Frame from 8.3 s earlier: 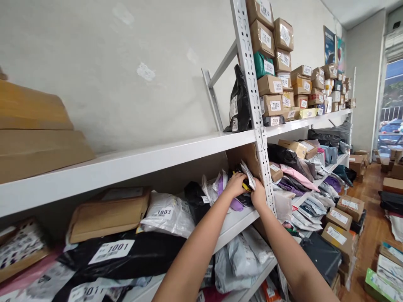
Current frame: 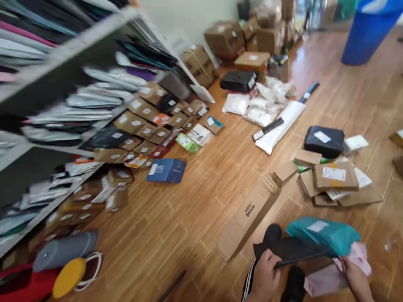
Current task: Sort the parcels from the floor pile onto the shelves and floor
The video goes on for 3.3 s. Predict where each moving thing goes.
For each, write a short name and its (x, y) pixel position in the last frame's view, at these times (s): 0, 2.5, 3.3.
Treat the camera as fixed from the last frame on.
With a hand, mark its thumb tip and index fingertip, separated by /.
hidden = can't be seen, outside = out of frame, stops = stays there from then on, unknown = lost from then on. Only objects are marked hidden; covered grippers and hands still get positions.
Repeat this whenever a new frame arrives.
teal plastic mailer: (322, 233) (174, 155) (174, 155)
pink plastic mailer: (337, 273) (136, 135) outside
flat black mailer with white label: (293, 250) (31, 219) outside
left hand: (273, 272)/(283, 264) outside/(24, 234) outside
right hand: (337, 260)/(337, 266) (130, 121)/(139, 123) outside

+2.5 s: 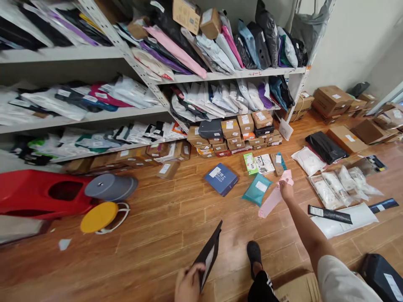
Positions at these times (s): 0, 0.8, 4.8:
pink plastic mailer: (276, 195) (165, 217) hidden
flat black mailer with white label: (208, 254) (126, 297) outside
left hand: (197, 268)/(201, 268) (125, 238)/(136, 228) outside
right hand: (281, 184)/(279, 183) (183, 200)/(193, 192) unknown

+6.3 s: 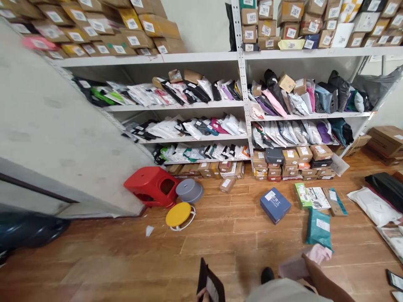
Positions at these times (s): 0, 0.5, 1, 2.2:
pink plastic mailer: hidden (244, 204) (235, 197) hidden
flat black mailer with white label: hidden hidden (228, 240) (239, 180)

